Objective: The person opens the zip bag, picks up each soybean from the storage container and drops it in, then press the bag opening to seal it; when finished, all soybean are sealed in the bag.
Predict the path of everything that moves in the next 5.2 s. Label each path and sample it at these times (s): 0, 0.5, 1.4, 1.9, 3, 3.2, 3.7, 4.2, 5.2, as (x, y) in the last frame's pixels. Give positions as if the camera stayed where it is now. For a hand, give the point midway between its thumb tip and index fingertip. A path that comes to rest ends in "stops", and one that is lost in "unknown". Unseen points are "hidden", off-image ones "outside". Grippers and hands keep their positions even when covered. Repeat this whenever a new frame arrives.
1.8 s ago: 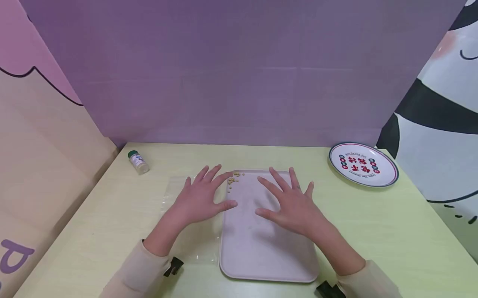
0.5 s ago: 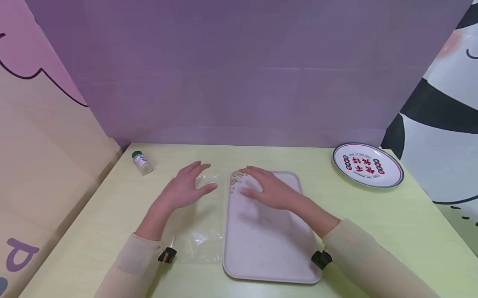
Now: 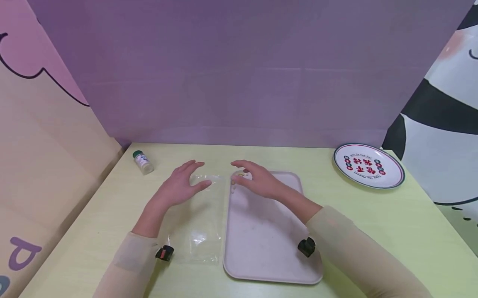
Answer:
clear plastic zip bag: (196, 219) (196, 219) (196, 219) (188, 218) (192, 221) (193, 221) (194, 219) (194, 224) (207, 192)
left hand: (217, 172) (211, 169) (196, 173) (195, 176) (195, 171) (193, 171) (194, 166) (205, 166) (215, 165)
right hand: (241, 170) (228, 169) (223, 174) (227, 174) (227, 175) (227, 175) (229, 175) (226, 177) (246, 171)

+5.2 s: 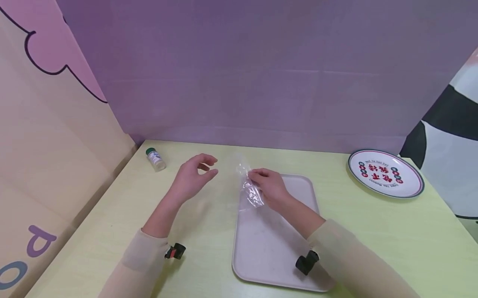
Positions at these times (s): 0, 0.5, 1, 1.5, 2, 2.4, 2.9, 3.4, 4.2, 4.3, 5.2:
clear plastic zip bag: (220, 192) (213, 199) (209, 198) (206, 195) (209, 194) (210, 194) (211, 192) (210, 192) (212, 197) (212, 197) (213, 201)
left hand: (227, 166) (234, 171) (241, 177) (247, 182) (253, 184) (252, 183) (248, 179) (247, 185) stops
right hand: (257, 173) (251, 187) (251, 188) (249, 186) (246, 187) (246, 187) (246, 186) (247, 188) stops

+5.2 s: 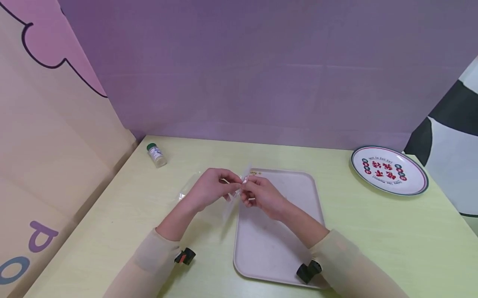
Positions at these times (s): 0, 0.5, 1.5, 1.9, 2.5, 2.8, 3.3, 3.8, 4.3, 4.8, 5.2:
clear plastic zip bag: (214, 199) (214, 199) (225, 196) (227, 199) (221, 201) (217, 203) (217, 204) (219, 204) stops
left hand: (249, 184) (241, 182) (230, 177) (233, 179) (236, 178) (237, 177) (239, 178) stops
right hand: (250, 187) (255, 188) (276, 184) (272, 186) (267, 187) (267, 187) (267, 187) (265, 188) (262, 189) (259, 186) (255, 187)

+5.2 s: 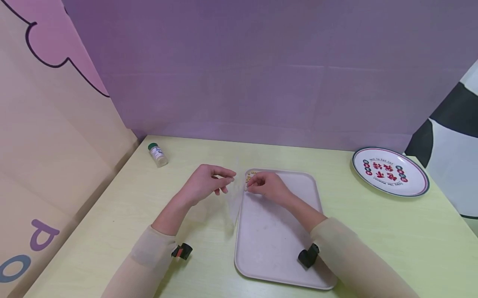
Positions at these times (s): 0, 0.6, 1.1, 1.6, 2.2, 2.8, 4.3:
yellow soybean: (246, 190) (246, 190) (245, 190) (245, 190) (246, 187) (248, 180) (226, 221)
right hand: (257, 187) (255, 188) (255, 189) (255, 189) (256, 186) (258, 180) (250, 174)

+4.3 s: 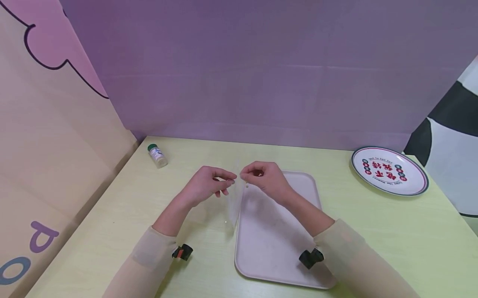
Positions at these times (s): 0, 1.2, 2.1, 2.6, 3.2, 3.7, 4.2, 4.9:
right hand: (250, 175) (257, 169) (254, 180) (255, 182) (255, 185) (256, 186) (256, 184) (255, 181)

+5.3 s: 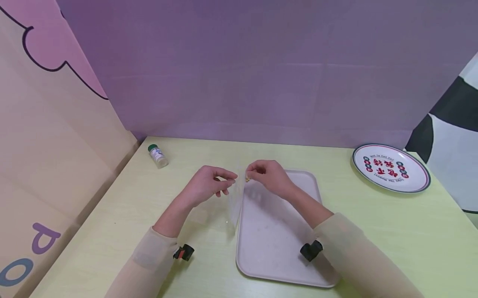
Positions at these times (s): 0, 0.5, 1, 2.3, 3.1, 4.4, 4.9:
yellow soybean: (247, 174) (243, 170) (239, 177) (228, 225) stops

